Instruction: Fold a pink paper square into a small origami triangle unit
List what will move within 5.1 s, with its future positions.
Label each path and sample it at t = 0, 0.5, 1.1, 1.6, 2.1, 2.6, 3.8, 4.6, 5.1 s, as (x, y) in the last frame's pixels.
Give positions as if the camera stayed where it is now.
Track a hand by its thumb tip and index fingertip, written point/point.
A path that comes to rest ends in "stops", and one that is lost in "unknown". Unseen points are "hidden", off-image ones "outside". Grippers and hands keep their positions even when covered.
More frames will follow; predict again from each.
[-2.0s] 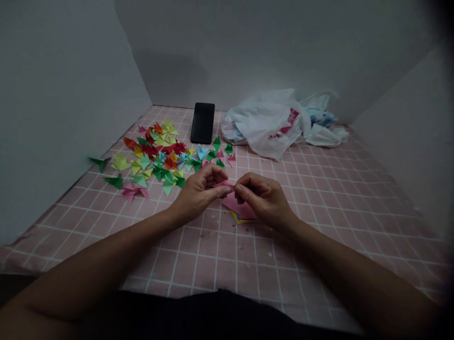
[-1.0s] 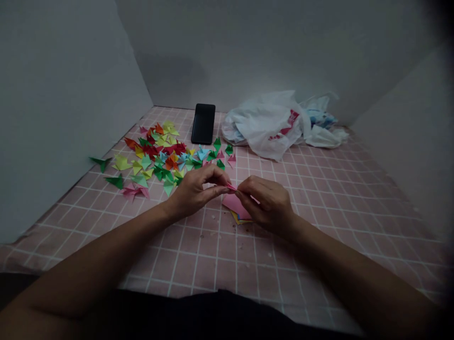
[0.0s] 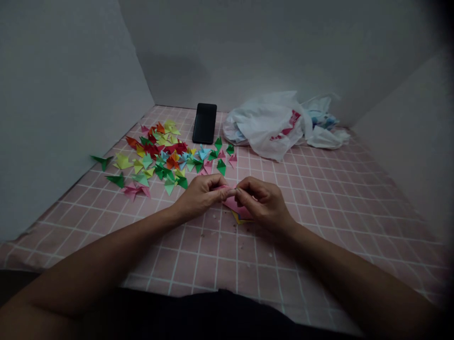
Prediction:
small folded pink origami paper: (228, 191) (230, 192) (232, 182) (222, 188) (225, 189) (226, 187) (232, 187) (232, 186) (232, 190)
left hand: (237, 191)/(227, 195) (232, 186)/(221, 198) (218, 161)/(211, 180) (235, 185)/(230, 197) (226, 170)/(214, 186) (238, 187)/(226, 196) (236, 187)/(227, 194) (237, 185)/(229, 193) (234, 190)/(227, 188)
right hand: (235, 190)/(238, 200) (232, 189)/(237, 199) (238, 179)/(244, 192) (228, 194)/(233, 202) (228, 194)/(234, 203) (229, 192)/(234, 203) (234, 184)/(235, 195) (237, 184)/(236, 191) (231, 191)/(238, 197)

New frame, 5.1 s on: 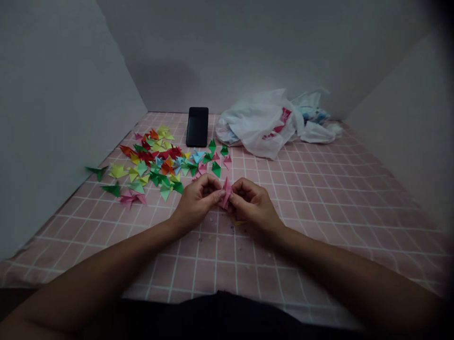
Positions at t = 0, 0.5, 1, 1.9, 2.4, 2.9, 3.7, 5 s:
right hand: (224, 194)/(232, 199) (225, 193)/(230, 200) (227, 195)/(229, 193) (222, 195)/(228, 197) (227, 194)/(228, 197) (230, 186)/(233, 191) (225, 193)/(227, 195) (225, 191)/(229, 196)

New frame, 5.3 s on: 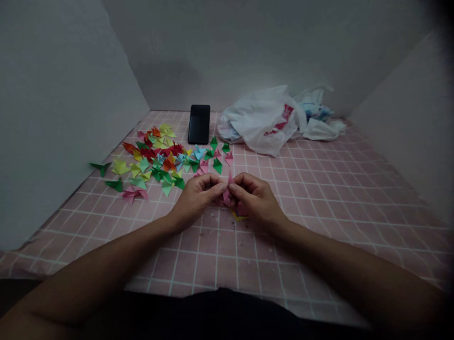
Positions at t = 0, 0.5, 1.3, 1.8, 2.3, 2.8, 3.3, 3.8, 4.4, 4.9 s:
left hand: (231, 185)/(224, 192) (230, 181)/(223, 188) (226, 185)/(226, 190) (227, 189)/(225, 186) (225, 188)/(225, 187) (227, 185)/(218, 181) (230, 187)/(223, 185) stops
right hand: (226, 184)/(230, 192) (228, 182)/(229, 187) (225, 187)/(234, 192) (224, 188)/(231, 188) (230, 190)/(230, 189) (229, 189)/(231, 183) (228, 188)/(230, 189) (228, 184)/(232, 188) (233, 180)/(237, 184) (231, 181)/(235, 185)

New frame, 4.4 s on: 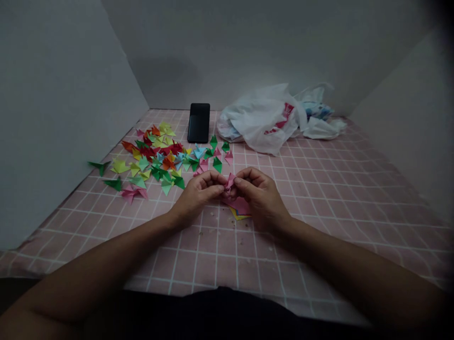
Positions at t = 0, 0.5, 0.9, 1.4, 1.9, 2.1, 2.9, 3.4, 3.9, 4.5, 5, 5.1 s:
left hand: (227, 187)/(225, 183) (229, 187)/(224, 186) (225, 184)/(221, 188) (224, 186)/(225, 186) (232, 187)/(228, 190) (230, 187)/(225, 192) (227, 184)/(226, 189) (231, 188)/(226, 188) (233, 185)/(229, 190) (232, 187)/(227, 192) stops
right hand: (232, 179)/(237, 183) (231, 180)/(235, 184) (224, 186)/(230, 191) (223, 187)/(231, 180) (228, 183)/(233, 192) (227, 185)/(232, 195) (225, 187)/(230, 184) (230, 187)/(233, 181) (229, 185)/(229, 182) (231, 179)/(230, 181) (224, 187)/(231, 188) (224, 187)/(231, 189)

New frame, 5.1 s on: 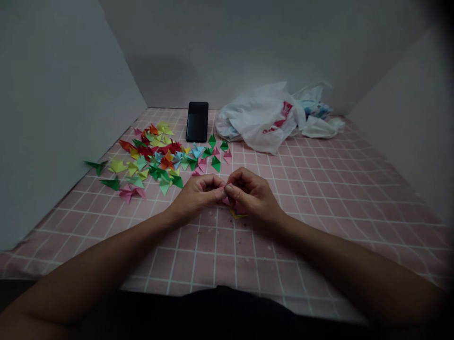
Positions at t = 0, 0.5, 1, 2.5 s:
left hand: (231, 192)/(225, 194) (229, 189)/(223, 194) (228, 188)/(222, 198) (224, 183)/(221, 189)
right hand: (222, 187)/(230, 189) (234, 171)/(238, 187) (231, 173)/(238, 189) (223, 192)/(228, 197)

